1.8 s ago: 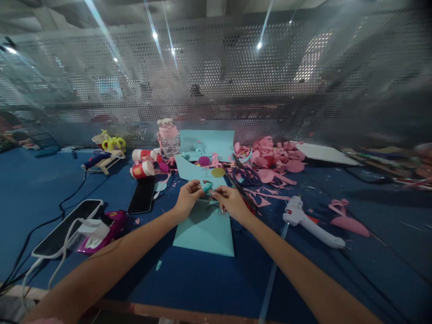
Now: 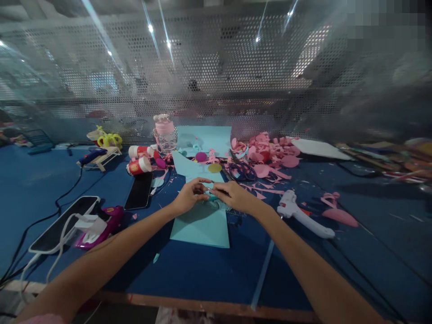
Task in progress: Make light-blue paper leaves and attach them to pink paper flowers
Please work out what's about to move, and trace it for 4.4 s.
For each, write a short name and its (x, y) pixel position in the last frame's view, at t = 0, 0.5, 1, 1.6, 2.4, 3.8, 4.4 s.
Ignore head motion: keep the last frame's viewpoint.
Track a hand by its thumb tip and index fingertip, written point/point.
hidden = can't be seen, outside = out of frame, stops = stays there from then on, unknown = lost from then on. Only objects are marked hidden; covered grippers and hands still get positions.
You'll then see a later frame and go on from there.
small light-blue paper leaf: (211, 193) (210, 198) (208, 186) (206, 181) (214, 185) (207, 177) (211, 180)
left hand: (211, 198)/(211, 183) (210, 202)/(212, 183) (208, 191)/(204, 180) (201, 183)/(204, 179) (213, 187)/(207, 179) (209, 179)/(209, 192) (213, 181)/(209, 190)
right hand: (213, 192)/(220, 200) (210, 196)/(219, 205) (209, 181)/(216, 192) (215, 177)/(217, 189) (219, 177)/(220, 188) (215, 178)/(218, 190) (214, 183)/(217, 193)

